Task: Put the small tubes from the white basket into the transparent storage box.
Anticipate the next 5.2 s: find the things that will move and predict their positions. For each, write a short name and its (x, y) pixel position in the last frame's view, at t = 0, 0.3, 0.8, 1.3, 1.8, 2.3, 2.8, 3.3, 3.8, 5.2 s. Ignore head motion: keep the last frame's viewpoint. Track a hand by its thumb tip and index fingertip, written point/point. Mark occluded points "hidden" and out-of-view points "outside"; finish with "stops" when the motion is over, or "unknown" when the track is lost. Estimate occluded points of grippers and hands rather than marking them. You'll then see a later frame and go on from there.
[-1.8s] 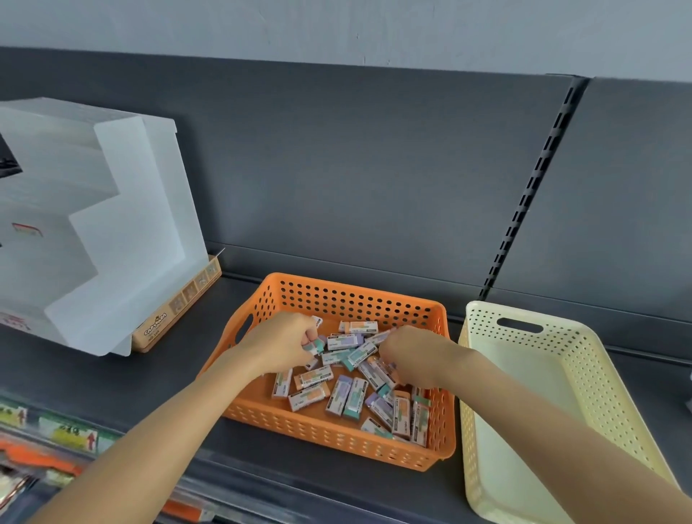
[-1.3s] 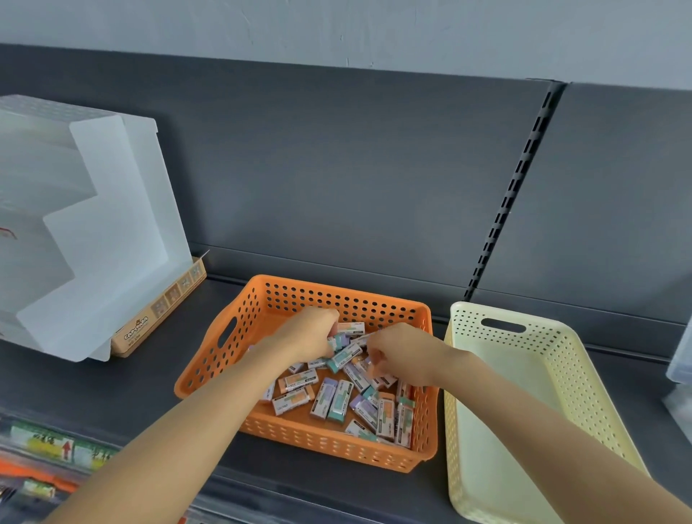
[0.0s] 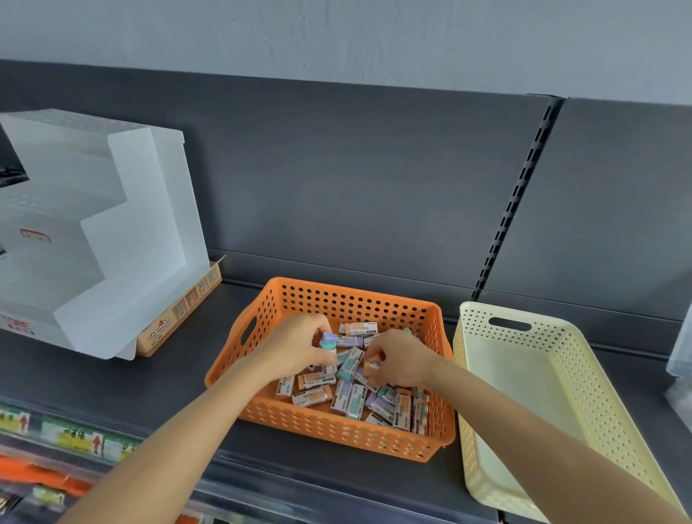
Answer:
teal and purple small tubes: (328, 342) (337, 335) (401, 320) (569, 340) outside outside outside outside outside outside
orange small tubes: hidden (373, 338) (462, 324) (635, 356) outside outside outside outside outside outside
left hand: (340, 356)/(333, 343) (346, 348)/(349, 333) (414, 334)/(414, 306) (576, 356)/(585, 338) outside outside outside outside outside outside
right hand: (367, 375)/(364, 361) (372, 339)/(370, 330) (466, 295)/(456, 328) (640, 321)/(615, 345) outside outside outside outside outside outside

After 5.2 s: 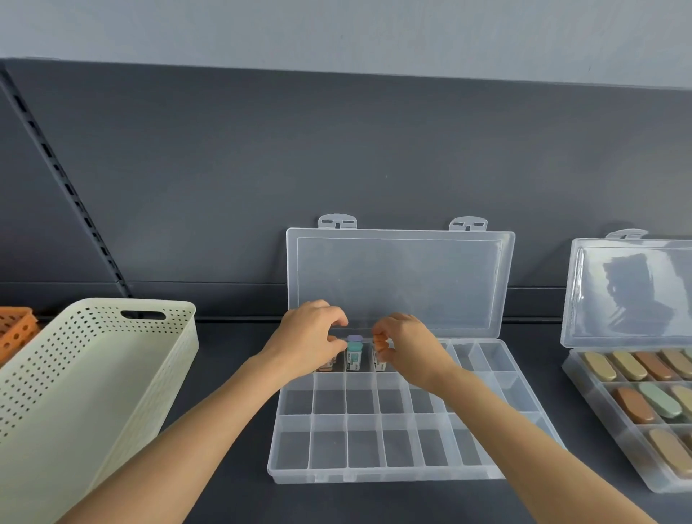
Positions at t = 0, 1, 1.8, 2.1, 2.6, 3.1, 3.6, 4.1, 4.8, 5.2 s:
left hand: (347, 335)/(348, 317) (257, 374)/(236, 311) outside outside outside outside outside outside outside outside
right hand: (382, 344)/(375, 340) (268, 370)/(262, 317) outside outside outside outside outside outside outside outside

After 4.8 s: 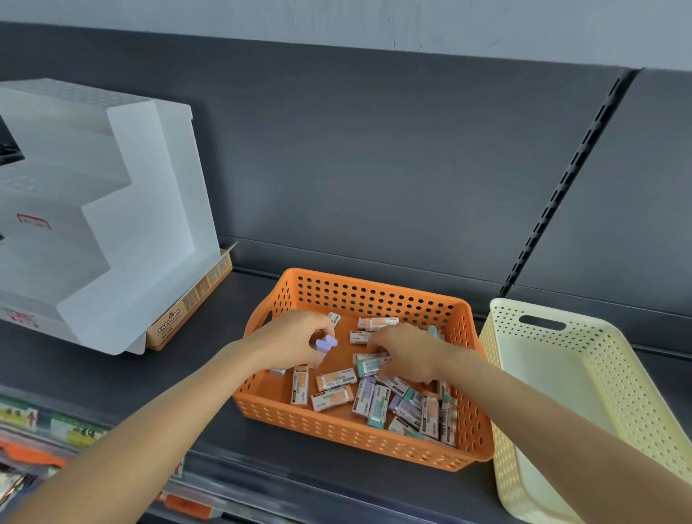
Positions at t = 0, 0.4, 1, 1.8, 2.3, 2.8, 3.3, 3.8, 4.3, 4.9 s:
purple small tubes: (325, 344) (332, 338) (371, 322) (683, 395) outside outside outside outside outside outside
teal small tubes: (371, 364) (377, 350) (411, 334) outside outside outside outside outside outside outside
left hand: (324, 354)/(335, 342) (330, 340)/(345, 332) (377, 331)/(376, 314) (691, 416)/outside outside outside outside outside outside outside
right hand: (376, 369)/(367, 350) (374, 358)/(369, 343) (415, 322)/(413, 309) outside outside outside outside outside outside outside

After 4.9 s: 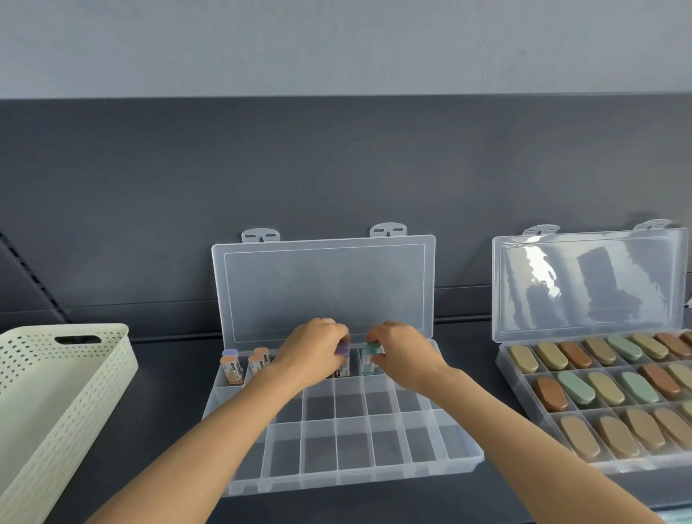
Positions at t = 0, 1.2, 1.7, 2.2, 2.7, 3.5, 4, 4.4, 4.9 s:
left hand: (345, 347)/(347, 341) (314, 364)/(301, 312) (141, 424)/(126, 365) outside outside outside outside outside outside
right hand: (374, 349)/(370, 340) (335, 362)/(332, 340) (181, 407)/(178, 356) outside outside outside outside outside outside

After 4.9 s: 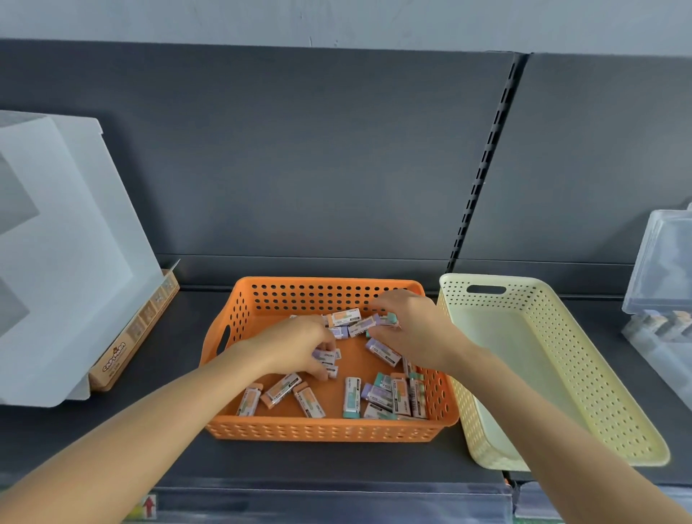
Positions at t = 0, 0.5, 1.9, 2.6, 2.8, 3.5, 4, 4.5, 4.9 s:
purple small tubes: (327, 360) (325, 350) (255, 327) (255, 326) (254, 326) (237, 319) (240, 321) (294, 305) (451, 310)
orange small tubes: (308, 401) (308, 401) (332, 379) (324, 378) (313, 363) (289, 382) (299, 374) (359, 321) (487, 329)
left hand: (336, 371)/(338, 343) (327, 355)/(332, 337) (274, 330)/(273, 310) (273, 329)/(271, 309) (272, 329)/(270, 312) (260, 321)/(257, 302) (263, 321)/(259, 302) (311, 311)/(311, 283) (445, 316)/(451, 286)
right hand: (369, 318)/(365, 291) (368, 320)/(362, 293) (335, 367)/(309, 367) (317, 378)/(309, 363) (303, 362)/(303, 360) (296, 405)/(287, 369) (296, 375)/(301, 368) (347, 317)/(349, 301) (488, 320)/(483, 304)

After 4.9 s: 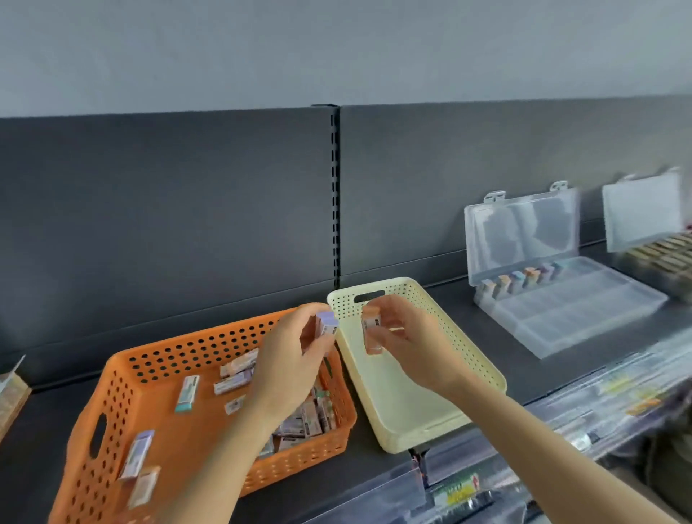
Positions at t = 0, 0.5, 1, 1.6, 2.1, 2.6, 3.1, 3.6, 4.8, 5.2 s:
purple small tubes: (325, 323) (588, 307) (655, 274) (624, 234) (621, 236) (615, 248) (626, 246) (626, 246) hidden hidden
orange small tubes: (372, 330) (593, 323) (664, 305) (634, 253) (611, 246) (595, 254) (592, 267) hidden hidden hidden
left hand: (333, 330)/(333, 301) (545, 317)/(551, 302) (614, 281)/(611, 279) (600, 245)/(595, 241) (595, 250)/(593, 245) (583, 259)/(576, 250) (583, 262)/(573, 246) (584, 258)/(562, 240) (489, 423)/(436, 390) (402, 449)/(346, 408)
right hand: (368, 322)/(362, 309) (593, 319)/(585, 295) (664, 296)/(656, 281) (635, 246)/(629, 237) (608, 242)/(605, 238) (595, 252)/(589, 251) (591, 257)/(584, 260) (594, 254)/(577, 238) (505, 372)/(470, 340) (425, 386)/(391, 354)

